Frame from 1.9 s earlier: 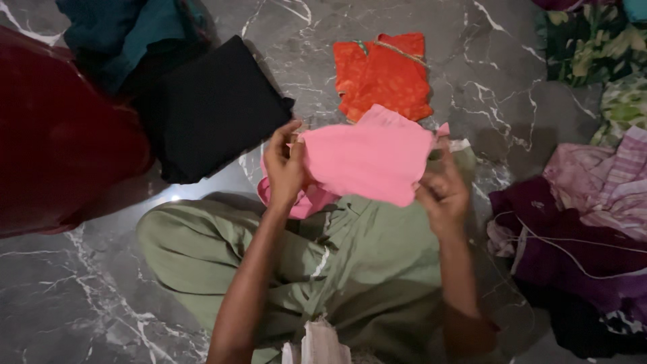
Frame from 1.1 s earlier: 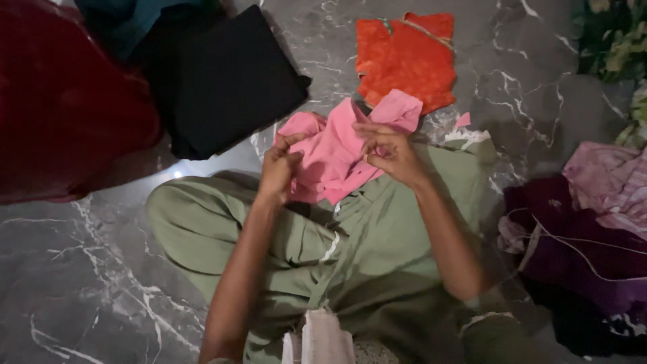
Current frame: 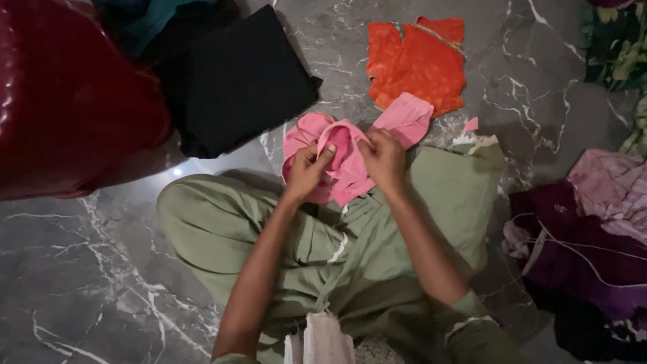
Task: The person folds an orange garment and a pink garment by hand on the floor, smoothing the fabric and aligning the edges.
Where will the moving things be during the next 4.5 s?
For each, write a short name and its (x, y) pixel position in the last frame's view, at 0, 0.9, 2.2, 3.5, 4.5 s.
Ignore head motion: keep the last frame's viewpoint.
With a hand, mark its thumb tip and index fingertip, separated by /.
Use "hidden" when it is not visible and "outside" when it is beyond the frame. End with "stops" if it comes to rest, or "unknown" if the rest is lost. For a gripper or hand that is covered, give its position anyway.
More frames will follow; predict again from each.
pink blouse with tie strings: (349, 154) (353, 154) (353, 157) (402, 147) (438, 96)
left hand: (329, 148)/(330, 162) (317, 141)/(319, 128) (340, 157)/(347, 141) (322, 83)/(317, 64) (241, 37)/(260, 24)
right hand: (360, 142)/(370, 137) (421, 146)/(419, 137) (371, 140)/(373, 126) (521, 142)/(534, 136) (591, 61)/(579, 50)

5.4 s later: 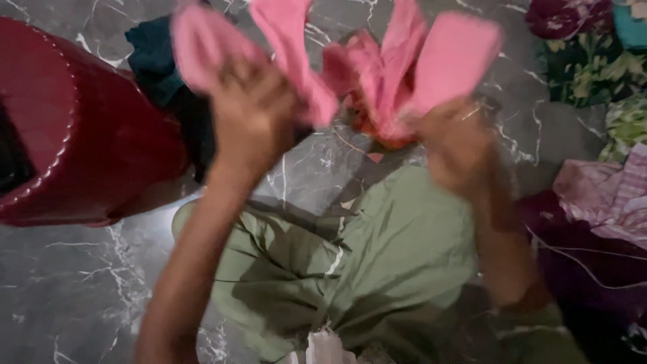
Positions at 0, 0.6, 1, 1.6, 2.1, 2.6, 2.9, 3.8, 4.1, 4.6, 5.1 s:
pink blouse with tie strings: (376, 79) (331, 126) (323, 130) (327, 131) (333, 133) (338, 136) (335, 136) (333, 136) (334, 137) (330, 135) (326, 134)
left hand: (288, 111)/(287, 107) (293, 178)/(286, 172) (249, 160)/(227, 153) (247, 147)/(244, 154) (272, 163)/(267, 168) (315, 181)/(309, 176) (315, 188)/(314, 178) (318, 187)/(319, 169) (319, 187)/(320, 169) (320, 189)/(319, 169) (325, 189)/(325, 169)
right hand: (426, 125)/(409, 110) (375, 170)/(374, 160) (364, 163)/(388, 151) (385, 160)/(394, 150) (400, 176)/(385, 172) (383, 164)/(394, 164) (395, 168)/(401, 156) (371, 177)/(382, 166) (383, 175)/(385, 173) (366, 171)/(361, 156) (338, 173)/(349, 166)

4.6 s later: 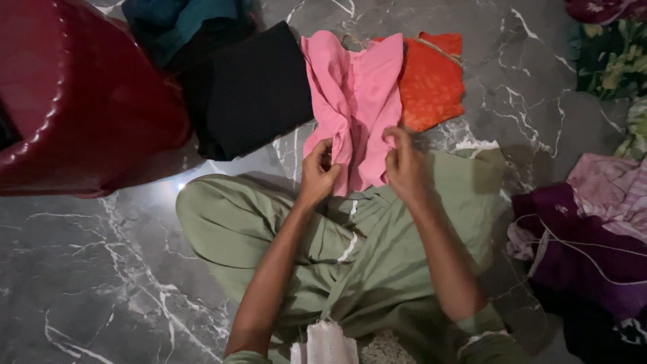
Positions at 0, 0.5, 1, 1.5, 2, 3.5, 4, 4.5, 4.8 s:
pink blouse with tie strings: (356, 107) (352, 106) (349, 110) (350, 100) (357, 98) (394, 151) (410, 48) (354, 74) (352, 107)
left hand: (339, 165)/(339, 144) (345, 165)/(346, 145) (349, 164)/(347, 146) (347, 160)/(342, 138) (349, 176)/(340, 129) (349, 153)/(349, 131) (375, 41)/outside (337, 131)/(335, 121) (335, 161)/(334, 156)
right hand: (392, 149)/(389, 133) (363, 149)/(375, 142) (370, 153)/(376, 151) (363, 158)/(361, 146) (364, 140)/(372, 128) (498, 101)/(496, 82) (511, 39)/(516, 13) (417, 138)/(411, 116) (401, 166)/(400, 146)

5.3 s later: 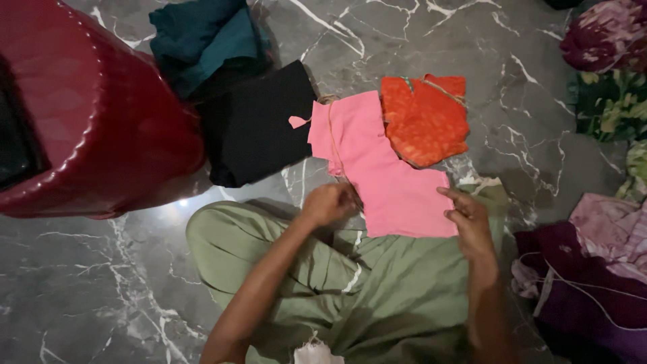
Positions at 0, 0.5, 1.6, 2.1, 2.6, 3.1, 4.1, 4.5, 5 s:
pink blouse with tie strings: (374, 172) (385, 182) (389, 188) (391, 191) (392, 189) (392, 191) (358, 161) (351, 157) (357, 154)
left hand: (355, 211)/(354, 200) (338, 134)/(317, 125) (294, 83)/(298, 93) (252, 70)/(266, 78) (287, 76)/(297, 80) (376, 199)/(373, 176) (324, 168)/(342, 179) (335, 182)/(325, 176) (328, 173)/(313, 172)
right hand: (446, 216)/(440, 191) (462, 228)/(454, 201) (461, 228)/(457, 196) (461, 231)/(458, 200) (461, 230)/(457, 199) (459, 228)/(455, 198) (396, 155)/(395, 144) (370, 158)/(374, 134) (361, 201)/(345, 173)

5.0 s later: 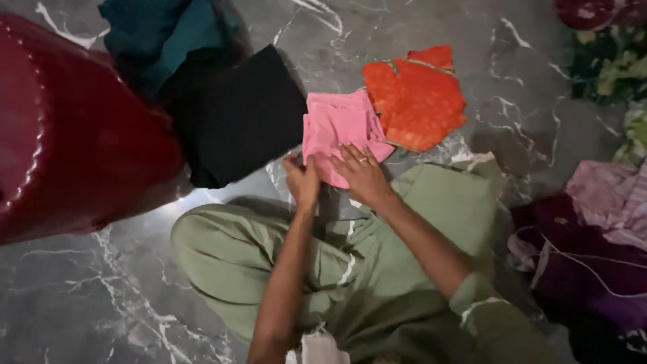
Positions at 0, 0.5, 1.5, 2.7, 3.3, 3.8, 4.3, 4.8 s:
pink blouse with tie strings: (342, 133) (364, 157) (429, 89) (426, 100) (421, 101) (429, 99) (429, 97) (421, 98)
left hand: (312, 157)/(297, 156) (278, 156)/(288, 151) (289, 158)/(301, 153) (301, 157)/(309, 155) (308, 156)/(313, 153) (312, 159)/(314, 154) stops
right hand: (350, 183)/(331, 156) (379, 166)/(372, 156) (420, 140)/(410, 113) (411, 135)/(419, 109) (433, 120)/(434, 105) (375, 110)/(403, 94) (422, 99)/(419, 82) (399, 108)/(395, 92)

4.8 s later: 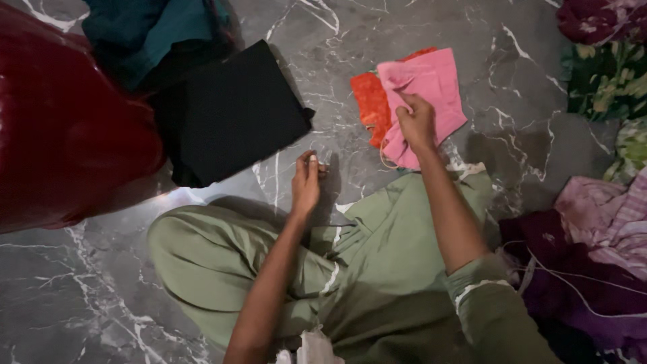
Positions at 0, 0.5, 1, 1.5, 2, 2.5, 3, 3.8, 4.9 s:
pink blouse with tie strings: (423, 101) (409, 105) (417, 110) (445, 128) (448, 126) (446, 129) (440, 130) (454, 127) (447, 128)
left hand: (314, 159)/(313, 152) (315, 160)/(314, 153) (318, 161)/(317, 154) (381, 149)/(377, 140) (397, 106)/(390, 99) (400, 73)/(389, 73) (389, 36)/(382, 42) (451, 47)/(414, 23) (444, 95)/(446, 96)
right hand: (400, 111)/(396, 94) (429, 105)/(428, 92) (439, 93)/(445, 79) (503, 173)/(507, 167) (495, 170)/(501, 165) (491, 171)/(494, 167) (486, 177)/(485, 169) (492, 170)/(491, 162) (487, 169)/(486, 161)

